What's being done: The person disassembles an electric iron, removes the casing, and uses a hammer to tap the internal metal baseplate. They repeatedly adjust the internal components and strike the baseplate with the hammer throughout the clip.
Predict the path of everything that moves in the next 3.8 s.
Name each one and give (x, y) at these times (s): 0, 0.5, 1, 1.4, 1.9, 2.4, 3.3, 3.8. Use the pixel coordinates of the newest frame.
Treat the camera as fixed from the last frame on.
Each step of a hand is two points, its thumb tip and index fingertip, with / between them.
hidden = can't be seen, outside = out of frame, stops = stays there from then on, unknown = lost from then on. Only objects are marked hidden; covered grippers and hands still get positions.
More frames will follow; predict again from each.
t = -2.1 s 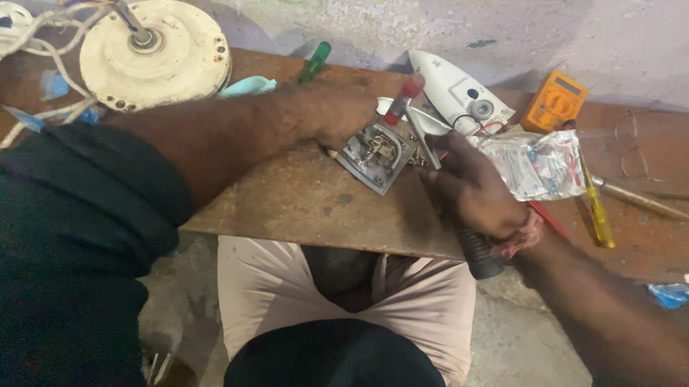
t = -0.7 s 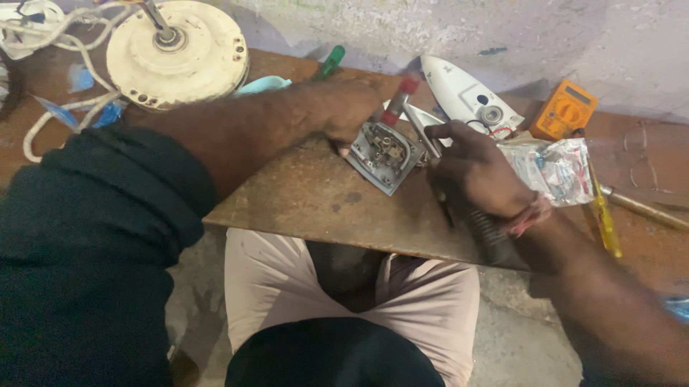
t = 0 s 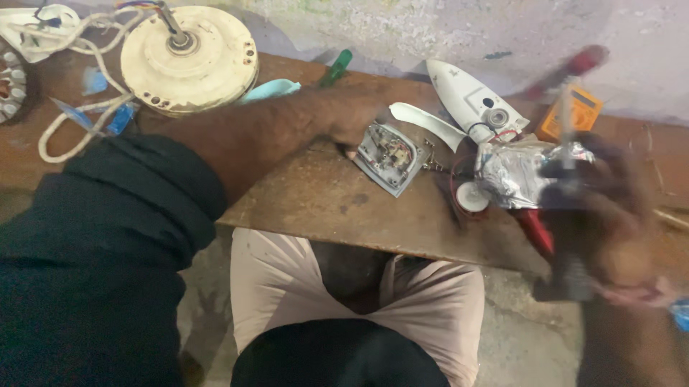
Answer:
red-headed hammer with black grip: (568, 167) (668, 190) (646, 208) stops
U-shaped metal heating element: (402, 139) (398, 133) (384, 126) (378, 125) (378, 122) (385, 122) (414, 132) (404, 178)
left hand: (353, 158)/(400, 128) (352, 157)/(397, 129) (348, 133)/(366, 88) (337, 128)/(361, 99) (340, 140)/(349, 131) (345, 128)/(354, 118) (375, 101)/(385, 109) (397, 120)/(395, 121)
right hand: (593, 185)/(581, 139) (619, 226)/(640, 202) (546, 196)/(576, 172) (374, 169)/(404, 125) (382, 189)/(400, 129) (412, 158)/(423, 142) (433, 142)/(414, 142) (417, 126)/(402, 152)

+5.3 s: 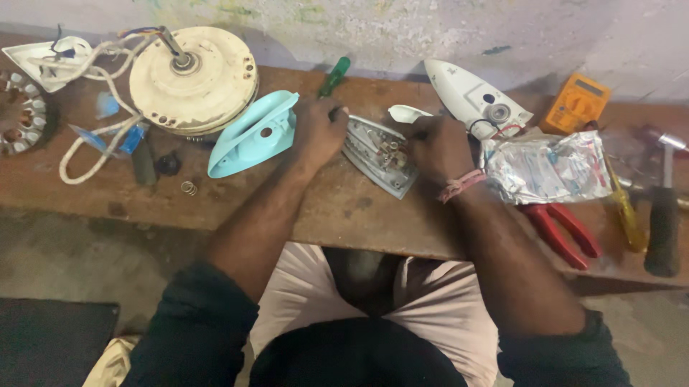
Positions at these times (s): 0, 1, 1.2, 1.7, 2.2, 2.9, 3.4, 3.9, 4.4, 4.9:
left hand: (346, 109)/(344, 109) (341, 115)/(348, 90) (336, 117)/(347, 100) (340, 114)/(347, 108) (335, 124)/(347, 114) (344, 122)/(354, 118) (348, 116)/(361, 113) (342, 131)/(362, 120) (345, 166)/(382, 117) (344, 167)/(382, 127)
right hand: (410, 147)/(409, 135) (418, 140)/(425, 138) (418, 146)/(417, 143) (413, 156)/(406, 145) (417, 161)/(409, 144) (409, 170)/(410, 156) (409, 169)/(404, 152) (413, 163)/(404, 145) (412, 167)/(409, 151) (403, 168)/(399, 145)

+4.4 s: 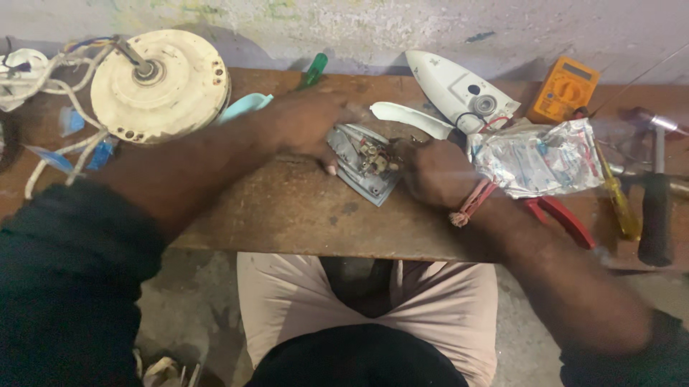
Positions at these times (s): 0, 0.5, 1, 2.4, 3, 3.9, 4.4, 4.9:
U-shaped metal heating element: (368, 134) (371, 136) (373, 134) (373, 135) (366, 134) (361, 130) (360, 132) (382, 139)
left hand: (333, 174)/(369, 119) (333, 173)/(370, 129) (337, 172)/(356, 135) (346, 184)/(356, 123) (321, 120)/(352, 115) (330, 133)/(319, 130) (345, 156)/(321, 135) (359, 159)/(379, 126)
right hand: (403, 168)/(400, 152) (394, 171)/(389, 147) (400, 176)/(402, 134) (402, 170)/(395, 145) stops

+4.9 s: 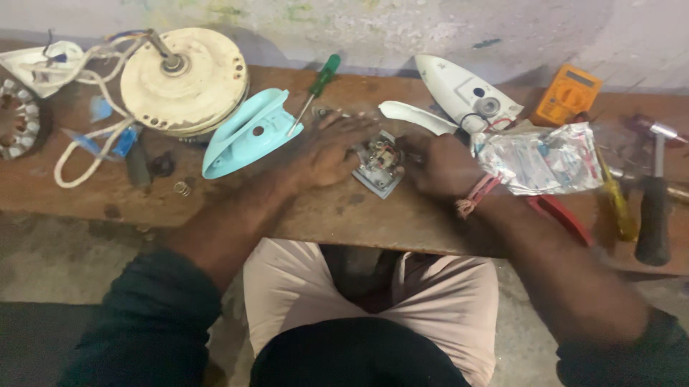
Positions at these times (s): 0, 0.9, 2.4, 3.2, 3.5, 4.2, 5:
red-headed hammer with black grip: (657, 185) (657, 185) (438, 172) (435, 164) (435, 166) (427, 168) (420, 155)
left hand: (362, 156)/(381, 125) (398, 170)/(368, 112) (396, 171)/(366, 108) (399, 172)/(366, 111) (399, 170)/(366, 112) (392, 169)/(367, 111) (394, 171)/(354, 103)
right hand: (409, 164)/(400, 142) (679, 171)/outside (432, 186)/(423, 134) (421, 167)/(414, 120) (421, 173)/(414, 129) (419, 177)/(402, 127) (407, 158)/(399, 119)

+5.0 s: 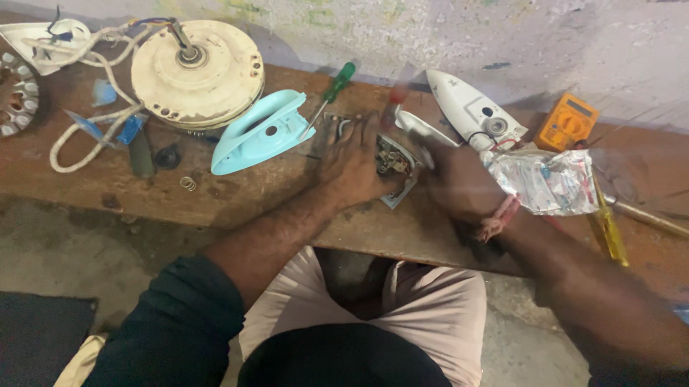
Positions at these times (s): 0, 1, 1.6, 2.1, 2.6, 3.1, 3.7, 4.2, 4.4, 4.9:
red-headed hammer with black grip: (436, 170) (433, 163) (427, 179) (429, 179) (424, 166) (421, 169) (423, 176) (459, 201) (452, 211) (449, 213)
U-shaped metal heating element: (398, 147) (394, 147) (393, 148) (386, 143) (385, 144) (384, 141) (387, 141) (396, 149) (401, 150) (394, 148)
left hand: (403, 183)/(370, 113) (405, 182)/(363, 109) (403, 183)/(363, 113) (396, 181)/(354, 108) (396, 185)/(358, 107) (395, 181)/(357, 110) (396, 180)/(360, 107) (395, 184)/(375, 104) (395, 184)/(387, 110) (376, 151)/(366, 110)
right hand: (421, 171)/(415, 133) (423, 166)/(423, 128) (411, 175)/(402, 137) (412, 171)/(398, 139) (412, 164)/(406, 126) (403, 164)/(392, 139) (409, 167)/(395, 130) (452, 206)/(461, 165) (445, 218)/(458, 177) (441, 221)/(454, 183)

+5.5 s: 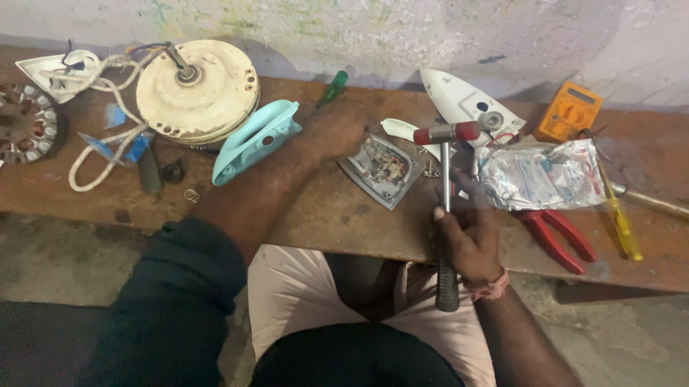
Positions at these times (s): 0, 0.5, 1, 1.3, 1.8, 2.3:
U-shaped metal heating element: (388, 147) (382, 152) (380, 154) (367, 154) (367, 154) (389, 152)
light blue iron casing: (256, 140) (256, 140) (256, 140) (256, 140) (261, 153) (243, 159)
left hand: (362, 137)/(375, 136) (351, 152)/(352, 148) (363, 154)/(373, 140) (335, 126)/(337, 102) (276, 141)/(272, 120) (393, 202)/(376, 132)

